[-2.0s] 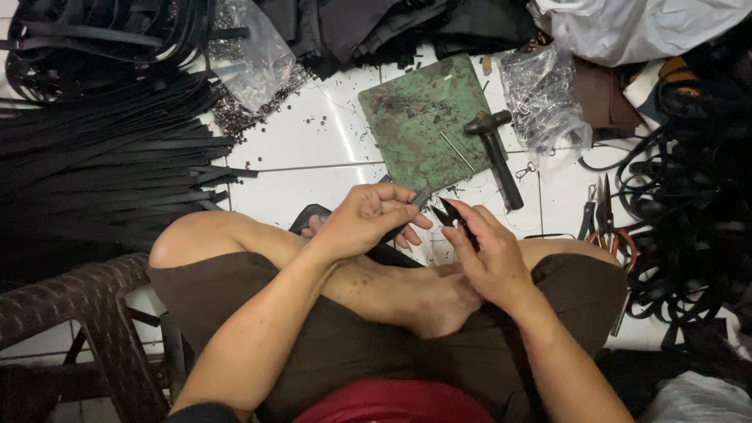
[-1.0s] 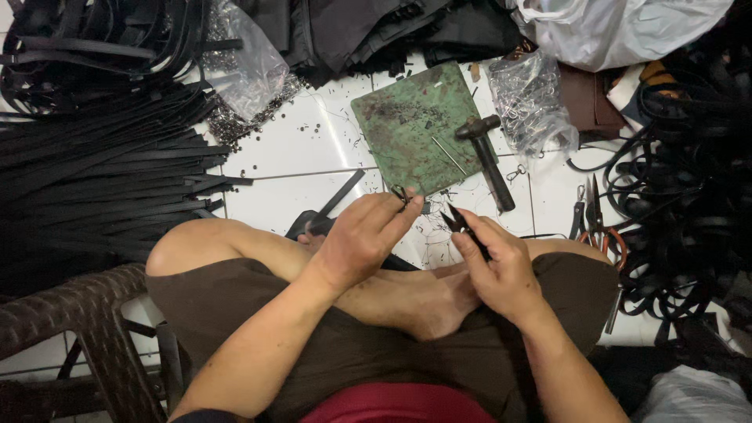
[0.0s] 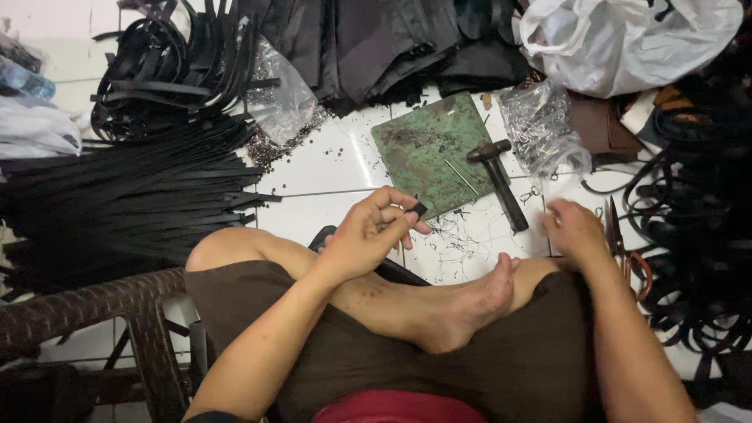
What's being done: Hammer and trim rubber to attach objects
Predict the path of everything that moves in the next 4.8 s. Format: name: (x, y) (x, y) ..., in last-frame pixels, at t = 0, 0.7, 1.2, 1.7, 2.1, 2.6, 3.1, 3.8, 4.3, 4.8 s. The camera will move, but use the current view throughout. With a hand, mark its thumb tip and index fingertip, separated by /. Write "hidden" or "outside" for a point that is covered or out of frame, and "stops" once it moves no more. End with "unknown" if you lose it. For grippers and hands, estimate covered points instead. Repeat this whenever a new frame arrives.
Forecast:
black thread snips: (509, 232) (558, 237) stops
black rubber strap: (416, 211) (445, 246) (431, 266) (411, 264) (411, 267) (418, 269) (410, 266) (339, 197) (326, 203) (332, 206)
metal swivel clasp: hidden hidden (438, 254) (435, 254) (437, 260) (440, 259) (435, 260) (438, 184) (409, 182) (414, 181)
left hand: (413, 219)/(416, 207) (434, 252)/(428, 255) (434, 261)/(433, 264) (425, 263)/(429, 263) (423, 275)/(429, 269) (415, 268)/(422, 270) (427, 275)/(432, 259) (258, 207)/(263, 201) (249, 178)/(254, 172) (394, 184)/(397, 183)
right hand: (543, 216)/(549, 211) (469, 241)/(460, 259) (437, 259)/(433, 246) (436, 257)/(428, 252) (433, 268)/(428, 264) (436, 264)/(430, 267) (430, 268)/(426, 270) (431, 186)/(433, 189) (404, 182)/(412, 184) (410, 186)/(415, 187)

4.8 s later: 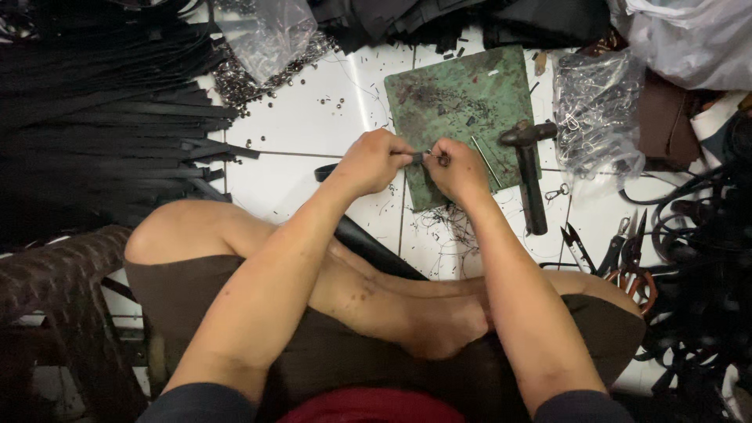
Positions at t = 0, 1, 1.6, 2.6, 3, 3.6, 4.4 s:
thin metal punch: (486, 162) (486, 162) (478, 144) (486, 141) (455, 146) (448, 150) (437, 153)
black rubber strap: (329, 172) (340, 173) stops
left hand: (412, 160)/(414, 158) (411, 168)/(414, 166) (418, 166)/(415, 166) (418, 168)/(419, 168) (418, 169)/(420, 168) (417, 166)/(419, 168) (439, 157)/(442, 152)
right hand: (427, 160)/(433, 161) (432, 160)/(432, 162) (469, 156)/(474, 157) (480, 138)/(474, 135) (453, 144)/(445, 145) (445, 149)/(440, 149) (430, 162)/(427, 160)

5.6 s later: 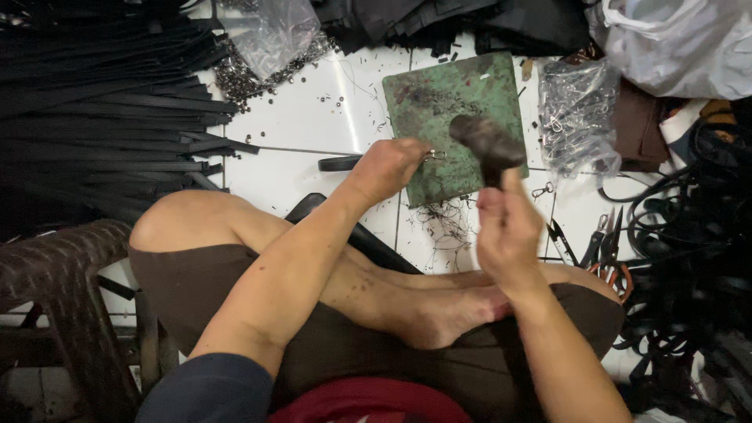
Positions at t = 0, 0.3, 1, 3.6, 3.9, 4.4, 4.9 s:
black thread snips: (559, 241) (559, 241) (559, 241) (559, 241) (559, 241) (542, 218) (599, 219)
dark hammer: (492, 165) (487, 138) (500, 150) stops
thin metal punch: (424, 152) (425, 153) hidden (438, 163) stops
black rubber strap: (341, 163) (338, 165) (358, 196) hidden hidden hidden hidden
left hand: (422, 157)/(428, 158) (421, 158)/(423, 154) (464, 195)/(459, 194) (162, 153)/(154, 141) (162, 147)/(154, 126) (47, 76)/(83, 82) (417, 226)/(420, 233)
right hand: (500, 194)/(503, 159) (485, 150)/(494, 133) (461, 209)/(454, 200) (568, 241)/(575, 238) (570, 239)/(572, 239) (529, 230)/(543, 217) (593, 212)/(579, 209)

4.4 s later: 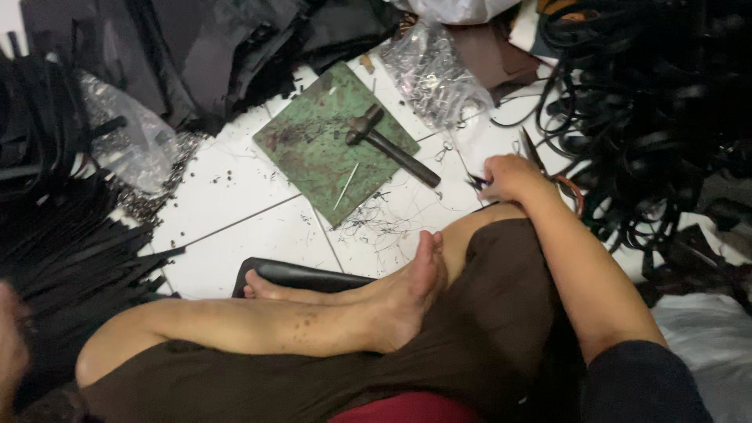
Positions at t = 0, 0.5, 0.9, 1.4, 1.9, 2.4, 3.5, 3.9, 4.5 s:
black thread snips: (479, 184) (465, 173) (342, 296) (489, 166) (494, 175) stops
black rubber strap: hidden (278, 271) (294, 305) (186, 298) (290, 256) (192, 273) (337, 299) (324, 305) (304, 305)
metal swivel clasp: (443, 153) (443, 153) (443, 153) (443, 153) (443, 153) hidden hidden (308, 319) (304, 316)
left hand: (4, 284)/(39, 272) (281, 268)/(292, 273) (301, 306)/(312, 291) (292, 304)/(301, 292) (280, 263)/(268, 265) (273, 251)/(291, 224) (325, 310)/(315, 294) (313, 300)/(324, 303) (312, 312)/(319, 307)
right hand: (481, 199)/(489, 181) (478, 167)/(469, 169) (344, 304)/(331, 263) (492, 170)/(494, 163) (474, 122)/(467, 116) (449, 153)/(449, 151) (340, 296)/(330, 283) (343, 299)/(342, 286) (335, 294)/(334, 288)

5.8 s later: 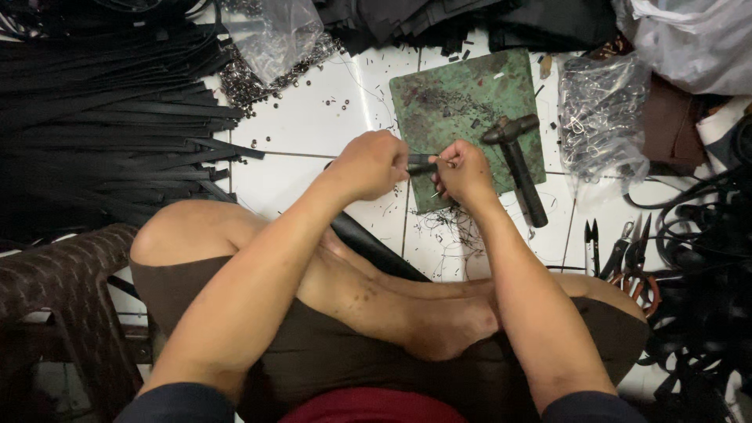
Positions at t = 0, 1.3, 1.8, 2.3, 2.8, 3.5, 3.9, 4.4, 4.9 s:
thin metal punch: (437, 193) (437, 193) (437, 193) (437, 193) (437, 193) (461, 193) (466, 181) (473, 161) (457, 154)
black rubber strap: (414, 161) (350, 158) stops
left hand: (403, 172)/(405, 170) (424, 166)/(422, 168) stops
right hand: (435, 161)/(438, 162) (446, 167)/(443, 164) (440, 164)/(445, 164) (440, 164)/(445, 163) (484, 203)/(485, 186) (485, 207)/(488, 192) (481, 223)/(485, 199) (494, 153)/(488, 138) (454, 154)/(450, 151)

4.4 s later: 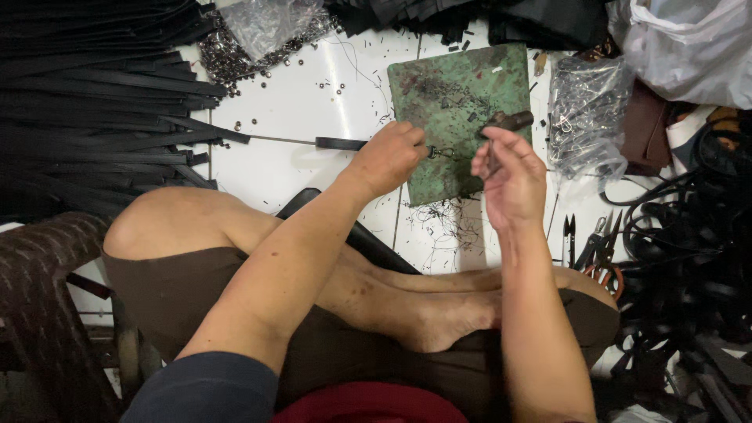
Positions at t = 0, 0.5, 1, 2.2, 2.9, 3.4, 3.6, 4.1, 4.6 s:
dark hammer: (508, 129) (508, 129) (508, 129) (508, 129) (514, 151) (489, 178) (533, 175) (527, 135) (535, 145)
thin metal punch: (485, 153) (463, 142) (461, 141) (460, 145) (453, 154) (448, 153) (453, 156) hidden hidden
black rubber strap: (341, 143) (342, 144) (341, 143) (344, 143) (345, 144) (348, 146) (344, 145) (341, 145) (363, 155)
metal swivel clasp: (439, 153) (436, 152) (434, 150) hidden (449, 152) (448, 151) (448, 151) (438, 151) (460, 162)
left hand: (418, 158)/(415, 160) (420, 158)/(417, 158) (419, 156)/(416, 157) (442, 146)/(445, 143) (438, 152)/(442, 150) (430, 160)/(427, 163) (429, 154)/(434, 152) (423, 157)/(419, 146) (427, 160)/(430, 152)
right hand: (494, 145)/(488, 129) (451, 144)/(446, 141) (448, 142)/(442, 141) (436, 151)/(432, 152) (504, 163)/(524, 154) (482, 189)/(480, 156) (530, 202)/(538, 157) (521, 145)/(530, 125) (470, 160)/(461, 158)

